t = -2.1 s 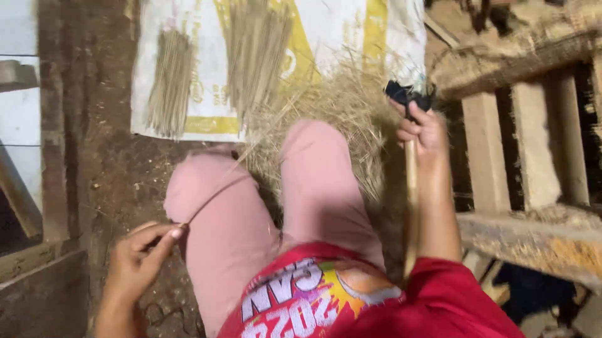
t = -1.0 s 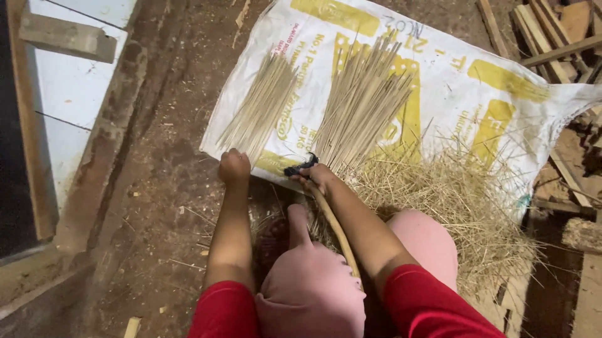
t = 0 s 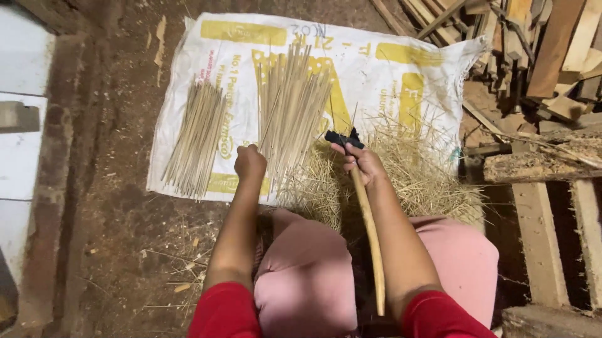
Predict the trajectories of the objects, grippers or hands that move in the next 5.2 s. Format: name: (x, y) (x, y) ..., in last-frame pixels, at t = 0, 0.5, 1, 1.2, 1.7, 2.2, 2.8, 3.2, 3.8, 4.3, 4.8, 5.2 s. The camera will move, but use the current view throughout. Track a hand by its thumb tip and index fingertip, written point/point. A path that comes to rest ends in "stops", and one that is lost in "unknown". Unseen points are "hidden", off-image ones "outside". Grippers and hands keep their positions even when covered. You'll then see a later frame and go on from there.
knife with long wooden handle: (368, 221) (415, 269) outside outside outside outside outside outside outside outside outside outside
thin bamboo stick: (273, 117) (350, 205) (403, 284) (402, 282) (409, 293) (402, 292) (417, 274) (408, 288) (400, 287) (387, 282) (404, 279) outside
left hand: (255, 153)/(256, 150) (311, 265)/(308, 248) outside/(355, 336) outside outside outside (368, 334)/(369, 331) outside (360, 332)/(358, 332) (345, 330)/(343, 331) (355, 328)/(350, 334) outside/(374, 331)
right hand: (350, 146)/(346, 141) (379, 170)/(374, 163) (457, 246)/(457, 246) (417, 277)/(411, 280) (450, 273)/(452, 261) (468, 311)/(454, 239) (387, 323)/(380, 313) (443, 280)/(454, 245) (429, 284)/(432, 285) (449, 277)/(456, 246) (419, 272)/(414, 261) (416, 294)/(414, 288)

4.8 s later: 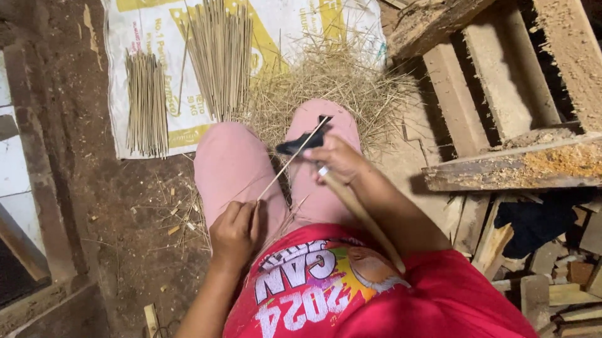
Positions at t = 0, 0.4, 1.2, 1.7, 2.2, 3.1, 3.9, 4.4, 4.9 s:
knife with long wooden handle: (353, 203) (345, 213) (330, 208) (331, 224) (330, 225) (343, 212) (339, 223) (355, 203) (351, 212)
thin bamboo stick: (291, 160) (254, 215) (230, 203) (290, 163) (294, 166) (290, 169) (285, 187) (289, 172) (286, 183)
left hand: (256, 204)/(254, 209) (267, 206)/(268, 201) (245, 189)/(254, 182) (267, 195)/(267, 193) (268, 208)/(270, 209) (267, 211)/(272, 211) (269, 218)/(278, 210) (268, 217)/(277, 204) (263, 222)/(277, 215)
right hand: (307, 154)/(303, 147) (298, 166)/(298, 163) (287, 158)/(281, 153) (285, 178)/(284, 172) (284, 181)/(283, 174) (292, 163)/(292, 154) (289, 179)/(289, 174) (296, 148)/(298, 145) (300, 162)/(297, 159)

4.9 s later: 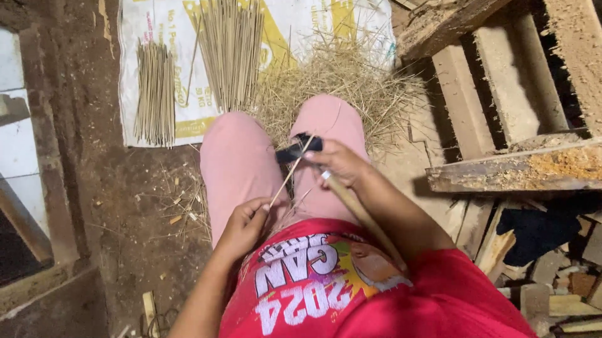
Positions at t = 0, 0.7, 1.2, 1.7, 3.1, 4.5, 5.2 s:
knife with long wooden handle: (354, 205) (346, 202) (382, 196) (346, 213) (271, 143) (285, 142) (347, 233)
thin bamboo stick: (291, 173) (272, 194) (268, 200) (272, 190) (129, 144) hidden hidden
left hand: (266, 210)/(280, 204) (278, 194)/(283, 192) (267, 207)/(271, 203) (272, 197)/(272, 195) (131, 168)/(131, 166) (195, 149)/(198, 149) (269, 209)/(270, 203)
right hand: (305, 152)/(302, 150) (308, 152)/(305, 151) (362, 127)/(368, 129) (299, 158)/(299, 157) (213, 71)/(215, 71) (240, 85)/(241, 83) (290, 183)/(295, 184)

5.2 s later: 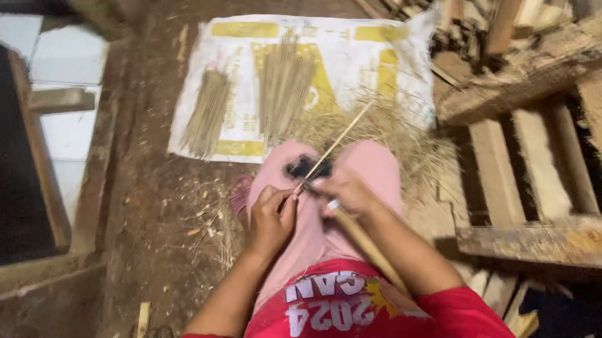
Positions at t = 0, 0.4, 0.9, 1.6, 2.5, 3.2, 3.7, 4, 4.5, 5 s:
knife with long wooden handle: (357, 235) (413, 213) (413, 217) (426, 210) (413, 210) (364, 237) (353, 238) (403, 216) (396, 220) (381, 225)
thin bamboo stick: (332, 147) (337, 179) (342, 179) (327, 182) (332, 182) (343, 169) (342, 168) (332, 175) (330, 177) (292, 214)
left hand: (294, 199)/(295, 194) (297, 222)/(299, 220) (303, 226)/(308, 226) (290, 226)/(293, 225) (291, 219)/(291, 217) (303, 206)/(303, 206) (304, 200)/(303, 200) (292, 206)/(289, 208) (286, 208)/(286, 208) (304, 206)/(305, 206)
right hand: (314, 183)/(318, 184) (391, 135)/(392, 140) (383, 142)/(380, 140) (417, 124)/(416, 125) (383, 133)/(386, 131) (327, 189)/(321, 166) (316, 193)/(314, 190) (382, 145)/(381, 144) (367, 156)/(363, 149) (348, 162)/(347, 154)

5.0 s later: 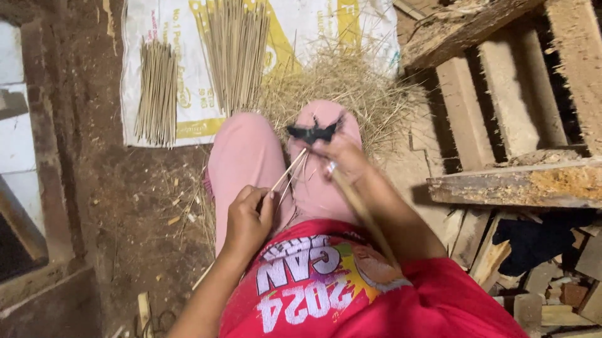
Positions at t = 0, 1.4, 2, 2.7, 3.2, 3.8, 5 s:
knife with long wooden handle: (356, 202) (333, 202) (320, 217) (371, 191) (374, 189) (328, 229) (350, 209)
thin bamboo stick: (259, 207) (227, 194) (295, 151) (296, 161) (293, 161) (296, 161) (289, 172)
left hand: (271, 196)/(272, 196) (254, 175)/(264, 178) (265, 191)/(264, 189) (262, 209)/(264, 206) (261, 212)/(265, 209) (265, 213)/(273, 209) (257, 213)/(265, 202)
right hand: (313, 140)/(311, 130) (299, 148)/(290, 143) (278, 180)/(277, 176) (330, 118)/(332, 116) (342, 106)/(340, 105) (283, 196)/(279, 192) (305, 152)/(305, 148)

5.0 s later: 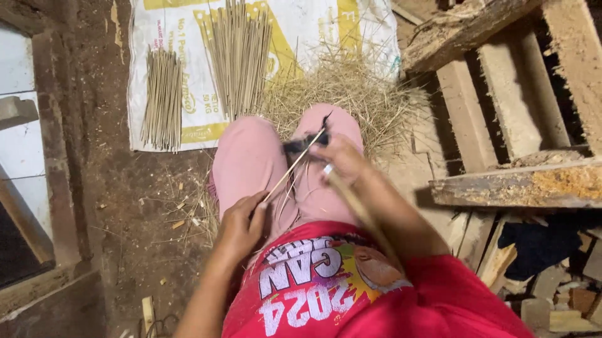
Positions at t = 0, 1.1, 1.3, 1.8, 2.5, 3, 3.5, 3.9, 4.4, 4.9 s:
knife with long wooden handle: (354, 205) (363, 199) (376, 198) (359, 203) (329, 217) (360, 187) (335, 166) (268, 157) (232, 145) (218, 147)
thin bamboo stick: (293, 166) (244, 219) (226, 192) (308, 151) (301, 143) (276, 169) (92, 119) (163, 122) hidden hidden
left hand: (261, 206)/(268, 196) (267, 203)/(266, 201) (222, 201)/(221, 193) (265, 220)/(273, 204) (267, 197)/(269, 194) (234, 226)/(242, 222) (101, 200)/(100, 196) (169, 152)/(169, 152) (190, 137)/(158, 124) (186, 138)/(159, 128)
right hand: (309, 147)/(309, 142) (329, 138)/(329, 130) (364, 113)/(331, 110) (321, 139)/(310, 125) (282, 181)/(278, 172) (314, 127)/(311, 122) (287, 113)/(279, 114) (219, 119)/(220, 118) (205, 105)/(208, 106) (182, 105)/(191, 110)

